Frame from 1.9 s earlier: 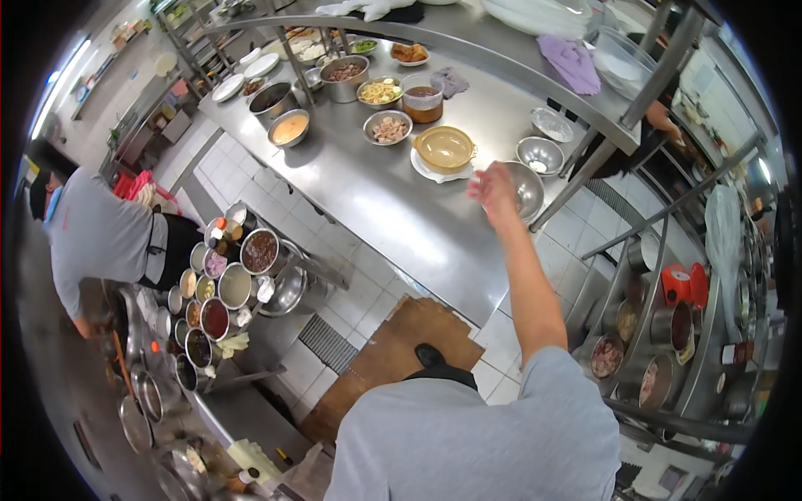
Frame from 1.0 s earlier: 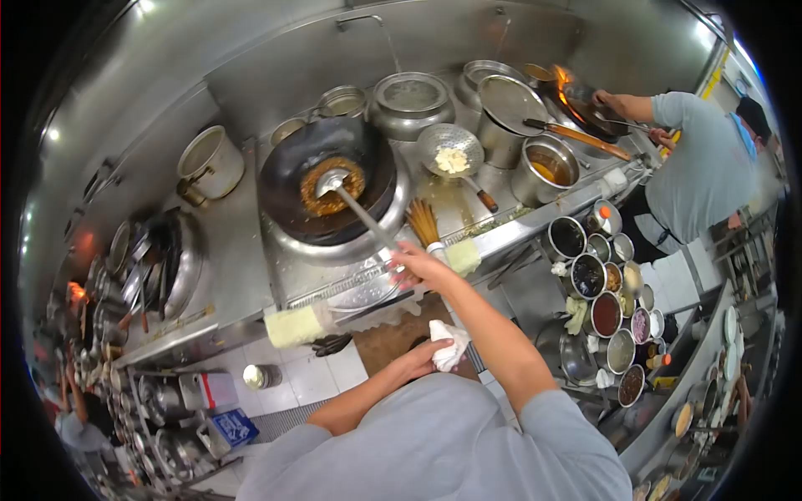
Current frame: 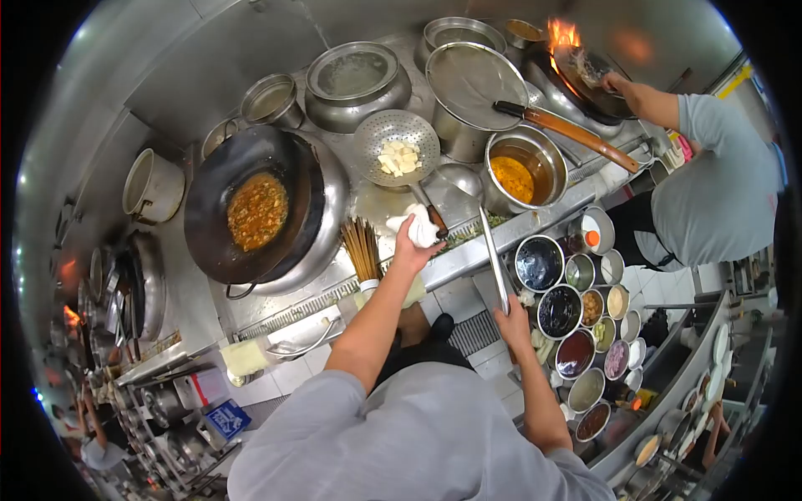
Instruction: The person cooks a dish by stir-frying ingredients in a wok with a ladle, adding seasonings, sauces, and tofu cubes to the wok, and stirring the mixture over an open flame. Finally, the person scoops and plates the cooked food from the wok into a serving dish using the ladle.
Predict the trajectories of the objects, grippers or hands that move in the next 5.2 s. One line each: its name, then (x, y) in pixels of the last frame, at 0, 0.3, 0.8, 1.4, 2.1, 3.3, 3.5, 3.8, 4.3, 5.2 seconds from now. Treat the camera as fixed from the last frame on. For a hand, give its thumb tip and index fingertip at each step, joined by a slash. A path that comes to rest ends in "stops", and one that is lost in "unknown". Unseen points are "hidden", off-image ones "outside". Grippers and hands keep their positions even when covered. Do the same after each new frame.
long steel ladle: (484, 225) (489, 235) (414, 222) (429, 241) (478, 337) outside outside outside (306, 342) (260, 264)
white cloth: (415, 225) (420, 205) (388, 235) (381, 265) (392, 213) (468, 481) (456, 485) (399, 467) (264, 353) (235, 288)
perforated steel skimmer: (396, 150) (397, 152) (360, 139) (399, 159) (399, 148) (397, 155) stops
white tofu pieces: (399, 158) (399, 159) (362, 152) (412, 189) (480, 267) outside stops
left hand: (412, 212)/(424, 212) (426, 199)/(430, 197) (397, 237)/(394, 226) (382, 272)/(369, 256) (399, 209)/(402, 206) (476, 483)/(486, 473) (465, 485)/(474, 477) (400, 465)/(415, 457) (254, 342)/(270, 337) (232, 276)/(236, 276)
right hand: (496, 305)/(504, 300) (490, 306)/(498, 294) (416, 246)/(418, 252) (440, 275)/(442, 278) (475, 413)/(469, 391) outside outside outside (332, 419)/(339, 393) (267, 294)/(273, 264)

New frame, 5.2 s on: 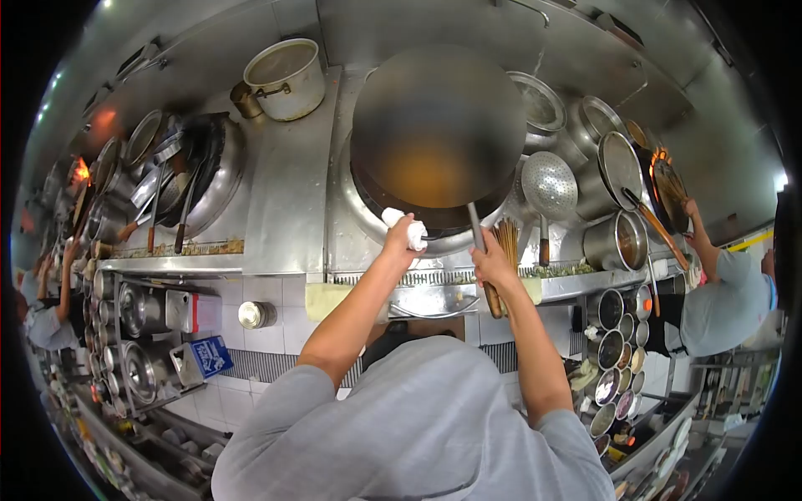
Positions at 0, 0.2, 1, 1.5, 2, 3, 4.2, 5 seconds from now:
long steel ladle: (474, 219) (467, 196) (560, 383) outside outside outside outside outside
black wok: (432, 153) (431, 161) (487, 221) (574, 449) outside outside outside outside
white cloth: (406, 228) (406, 230) (424, 323) (497, 498) outside outside stops
brown stir-fried food: (426, 173) (425, 170) (486, 247) (557, 474) outside outside outside outside
left hand: (413, 214)/(412, 216) (414, 213)/(413, 216) (449, 311)/(450, 317) (507, 497)/(506, 498) outside outside outside outside
right hand: (472, 249)/(483, 226) (474, 268)/(487, 241) (506, 434)/(519, 425) outside outside outside outside outside

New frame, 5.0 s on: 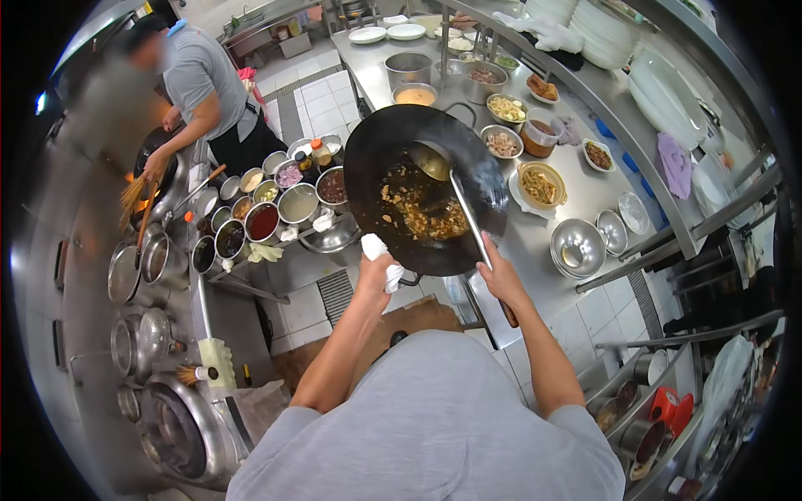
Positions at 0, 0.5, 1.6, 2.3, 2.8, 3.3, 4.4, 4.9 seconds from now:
long steel ladle: (460, 200) (457, 211) (480, 210) (563, 204) (462, 228) (481, 222) (479, 231) (429, 233)
black wok: (425, 190) (431, 190) (449, 178) (430, 185) (431, 184) (437, 185) (430, 177) (425, 160)
white cloth: (382, 261) (383, 256) (393, 239) (384, 252) (386, 250) (380, 248) (387, 244) (393, 234)
brown stir-fried food: (426, 210) (440, 220) (438, 154) (542, 181) stops
left hand: (394, 255)/(384, 240) (395, 253)/(388, 239) (404, 229)/(403, 227) (395, 247)/(385, 236) (396, 244)/(383, 230) (393, 247)/(382, 230) (399, 239)/(387, 226) (403, 232)/(385, 219)
right hand: (482, 264)/(487, 230) (502, 286)/(501, 252) (522, 263)/(501, 251) (553, 268)/(568, 242) (491, 303)/(493, 271) (534, 286)/(523, 260) (506, 289)/(498, 271) (468, 290)/(456, 268)

